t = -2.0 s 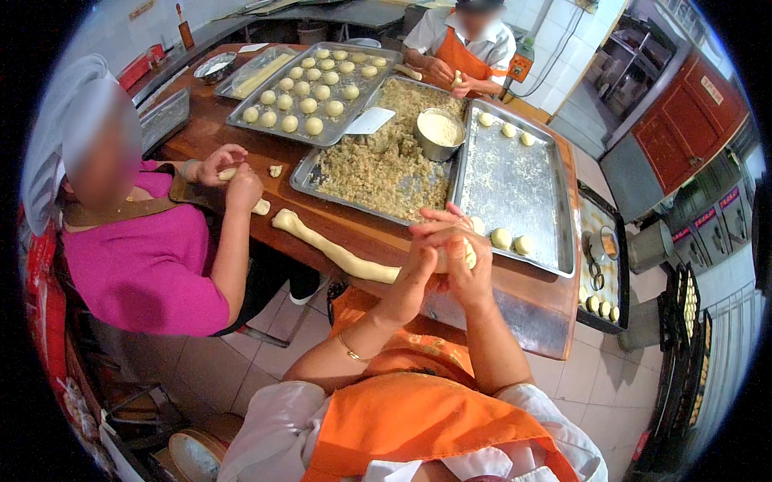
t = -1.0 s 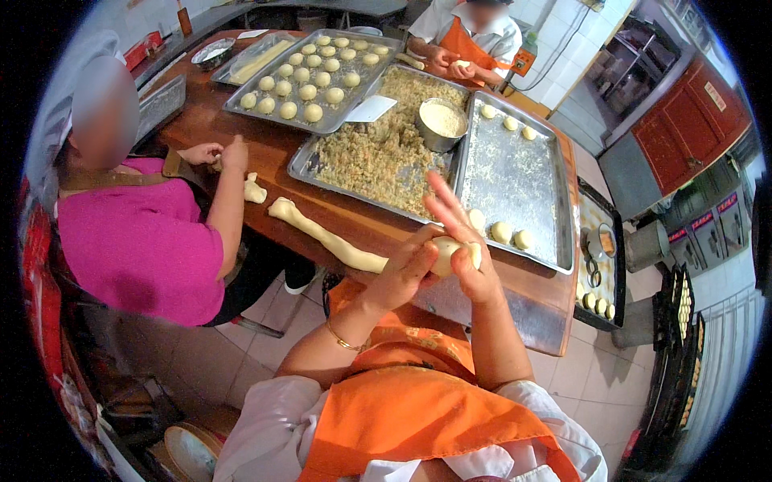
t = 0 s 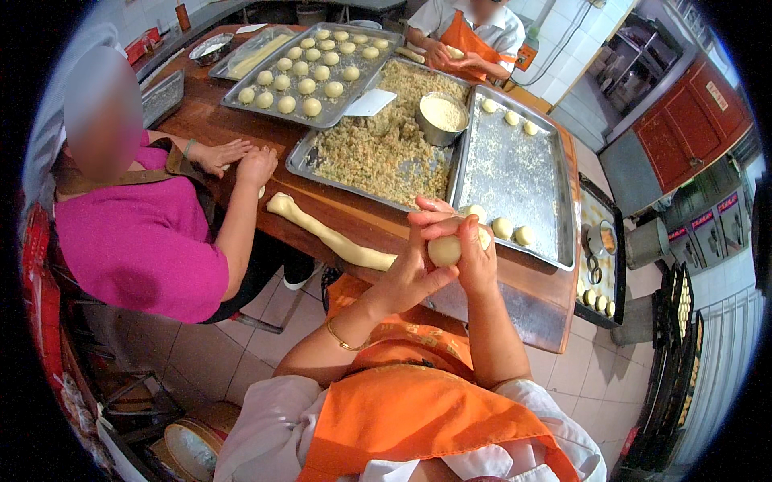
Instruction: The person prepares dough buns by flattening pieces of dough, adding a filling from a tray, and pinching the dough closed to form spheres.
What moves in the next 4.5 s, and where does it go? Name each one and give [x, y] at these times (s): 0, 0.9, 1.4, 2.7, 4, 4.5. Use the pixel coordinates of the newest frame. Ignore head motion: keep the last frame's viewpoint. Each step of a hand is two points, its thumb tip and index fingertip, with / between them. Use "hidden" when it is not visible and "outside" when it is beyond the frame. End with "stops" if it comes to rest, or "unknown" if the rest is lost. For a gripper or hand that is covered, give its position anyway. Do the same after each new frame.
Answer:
round filled dough bun: [450, 248] [439, 239] [446, 245] [428, 239] [422, 243] [420, 246]
left hand: [442, 258]/[455, 217] [437, 238]/[444, 224] [428, 237]/[446, 231] [420, 230]/[435, 218] [400, 224]/[427, 226] [403, 224]/[421, 225]
right hand: [477, 221]/[419, 230] [444, 223]/[419, 218] [466, 213]/[418, 223] [453, 240]/[454, 232] [442, 253]/[442, 245] [441, 256]/[444, 248]

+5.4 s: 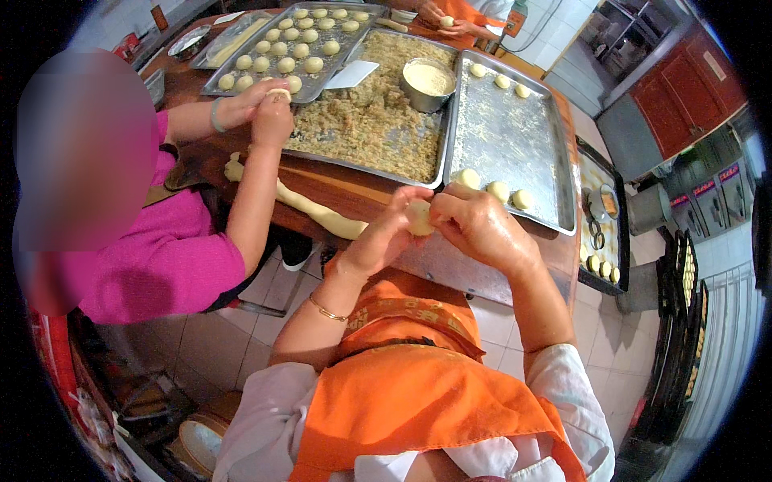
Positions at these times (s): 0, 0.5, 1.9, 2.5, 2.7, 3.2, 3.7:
round filled dough bun: [419, 217] [474, 236] [455, 251] [452, 246] [465, 238] [487, 250] [499, 254]
left hand: [418, 205]/[430, 196] [480, 259]/[490, 231] [445, 250]/[451, 242] [438, 242]/[438, 233] [443, 229]/[457, 226] [471, 236]/[491, 235] [490, 252]/[493, 230]
right hand: [443, 224]/[445, 218] [496, 248]/[492, 239] [460, 256]/[465, 247] [451, 253]/[460, 234] [460, 246]/[479, 218] [493, 235]/[482, 222] [519, 241]/[480, 221]

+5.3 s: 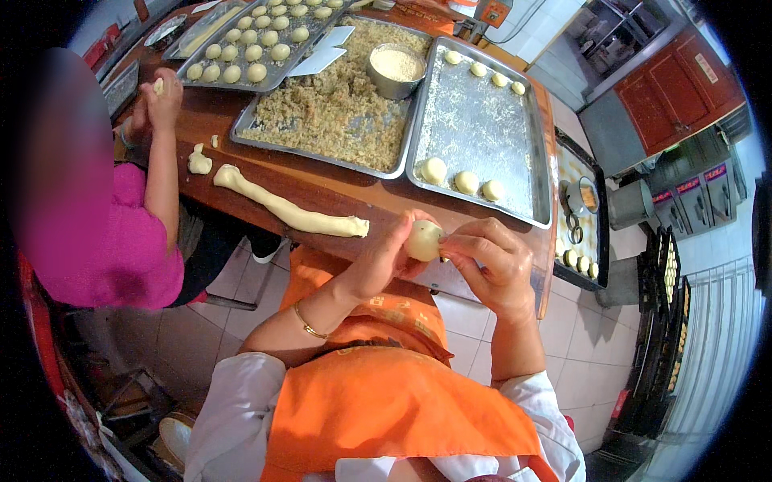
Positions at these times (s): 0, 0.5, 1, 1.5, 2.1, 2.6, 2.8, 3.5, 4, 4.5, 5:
round filled dough bun: [423, 240] [425, 245] [427, 238] [429, 236] [428, 243] [428, 242] [427, 246] hidden hidden [403, 242] [411, 229]
left hand: [402, 210]/[433, 231] [408, 213]/[435, 229] [407, 213]/[436, 226] [414, 219]/[440, 217] [419, 231]/[433, 218] [427, 254]/[439, 222] [437, 270]/[447, 232] [447, 221]/[438, 198] [434, 226]/[434, 199] [427, 217]/[427, 195] [401, 213]/[418, 215]
right hand: [449, 251]/[450, 242] [447, 255]/[445, 247] [451, 254]/[448, 245] [453, 251]/[449, 241] [448, 255]/[452, 241] [445, 261]/[446, 248] [450, 265]/[441, 254] [496, 268]/[496, 260] [494, 273]/[494, 265] [491, 280]/[491, 272] [415, 261]/[438, 218]

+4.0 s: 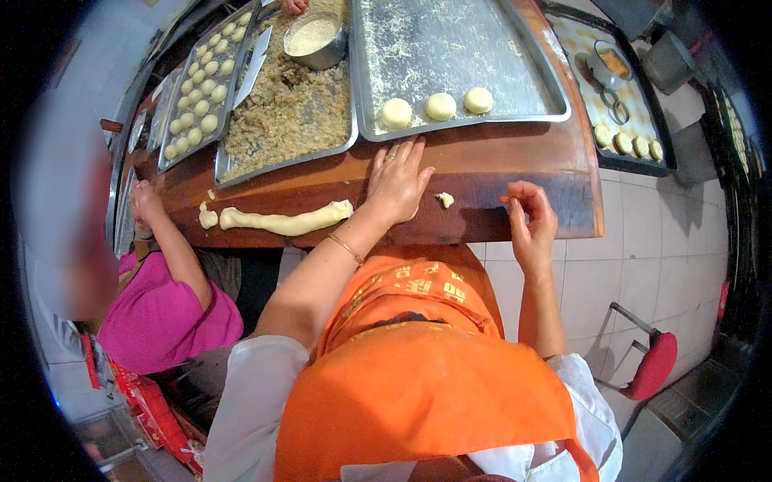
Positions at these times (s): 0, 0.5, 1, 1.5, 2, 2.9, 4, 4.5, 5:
round filled dough bun: hidden [401, 201] [398, 186] [506, 101] [521, 99] stops
dough piece wrapper: hidden hidden hidden hidden hidden hidden [388, 199] [399, 214] [404, 218]
small dough scrap: [445, 200] [445, 200] [445, 200] [445, 200] [445, 200] [445, 200] [445, 200] [407, 214] hidden
left hand: [429, 169]/[419, 140] [409, 165]/[409, 140] [377, 176]/[401, 168] [384, 160]/[415, 143] [305, 206]/[325, 193] [329, 226]/[325, 215] [369, 214]/[365, 190] [391, 206]/[383, 205] [401, 178]/[399, 152]
right hand: [515, 199]/[512, 188] [513, 209]/[509, 199] [407, 221]/[406, 167] [497, 117]/[503, 84] [514, 104]/[521, 82] [338, 221]/[336, 206] [408, 214]/[394, 200] [435, 199]/[431, 190] [425, 180]/[422, 173]

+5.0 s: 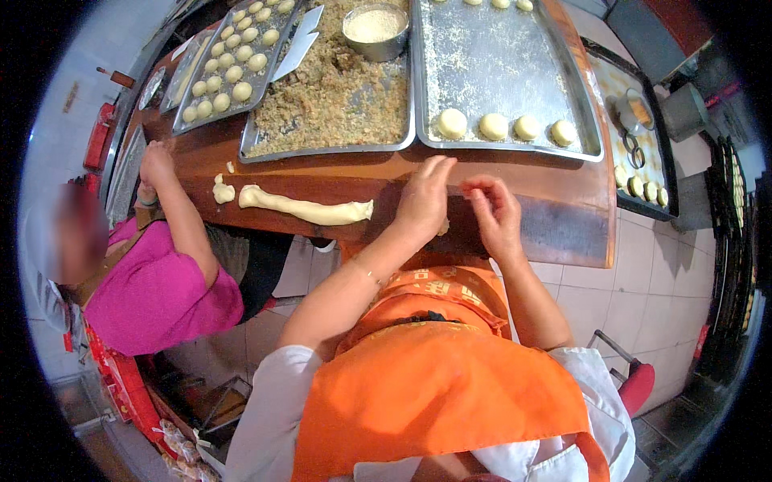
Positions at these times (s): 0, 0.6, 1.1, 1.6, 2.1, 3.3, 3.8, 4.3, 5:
dough piece wrapper: [442, 227] [432, 230] [440, 233] [430, 218] [377, 221] [350, 205] [352, 204] [350, 202] [351, 132]
left hand: [444, 188]/[448, 163] [476, 201]/[487, 162] [470, 202]/[470, 164] [421, 217]/[418, 208] [364, 215]/[373, 214] [341, 205]/[347, 185] [340, 198]/[352, 180] [342, 194]/[357, 182] [343, 121]/[354, 115]
right hand: [471, 195]/[468, 187] [517, 209]/[515, 199] [507, 227]/[504, 218] [412, 141]/[405, 108] [420, 136]/[419, 121] [363, 76]/[365, 90] [372, 67]/[370, 81] [382, 63]/[370, 78] [369, 74]/[369, 78]

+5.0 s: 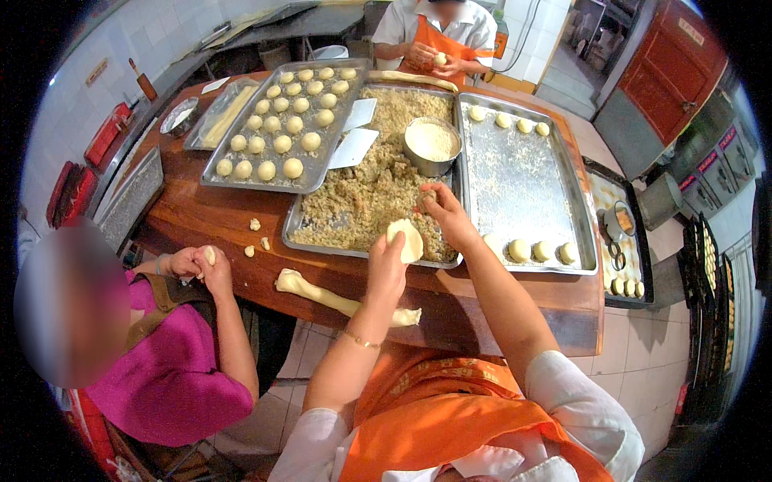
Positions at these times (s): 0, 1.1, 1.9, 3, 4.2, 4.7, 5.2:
dough piece wrapper: [404, 241] [405, 216] [414, 240] [420, 268] [458, 294] [470, 304] [478, 310]
left hand: [400, 230]/[407, 225] [377, 199]/[403, 188] [390, 212]/[406, 224] [403, 242]/[415, 248] [439, 288]/[459, 278] [444, 294]/[467, 286] [450, 305]/[478, 292]
right hand: [429, 191]/[424, 193] [416, 219]/[416, 210] [409, 240]/[406, 219] [414, 277]/[402, 241] [444, 304]/[434, 269] [465, 292]/[438, 282] [476, 308]/[439, 285]

